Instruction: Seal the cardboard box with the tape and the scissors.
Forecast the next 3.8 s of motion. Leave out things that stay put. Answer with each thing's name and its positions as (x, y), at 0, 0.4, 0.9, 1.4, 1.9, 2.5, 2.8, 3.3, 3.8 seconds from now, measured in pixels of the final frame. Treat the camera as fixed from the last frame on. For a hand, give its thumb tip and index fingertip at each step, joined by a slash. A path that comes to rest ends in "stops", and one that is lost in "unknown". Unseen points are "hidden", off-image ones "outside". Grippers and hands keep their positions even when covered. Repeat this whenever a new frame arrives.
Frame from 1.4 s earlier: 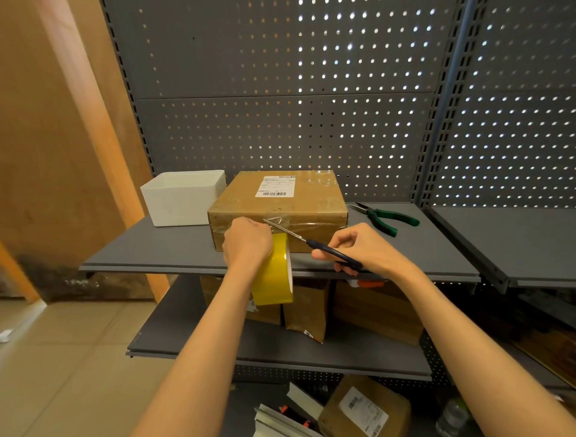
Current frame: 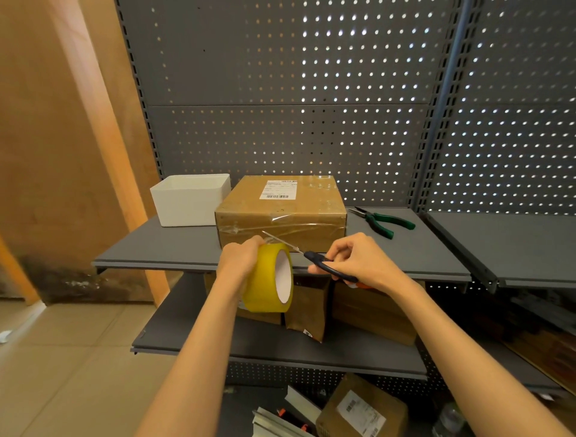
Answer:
yellow tape roll: (268, 278) (272, 284) (292, 264) (254, 208) (170, 233) (176, 240) (170, 239) stops
dark-handled scissors: (311, 257) (358, 203) (375, 246) stops
left hand: (262, 236)/(254, 247) (271, 240)/(266, 254) (300, 230)/(292, 246) (263, 190)/(265, 202) (182, 231)/(178, 232) (194, 225)/(184, 218) (278, 204)/(281, 186) (272, 199)/(277, 195) (283, 224)/(282, 201)
right hand: (308, 268)/(322, 268) (353, 212)/(364, 216) (378, 247)/(387, 247) (364, 225)/(368, 221) (296, 217)/(297, 219) (301, 201)/(298, 201) (278, 206)/(273, 192) (293, 197)/(294, 216) (286, 223)/(292, 210)

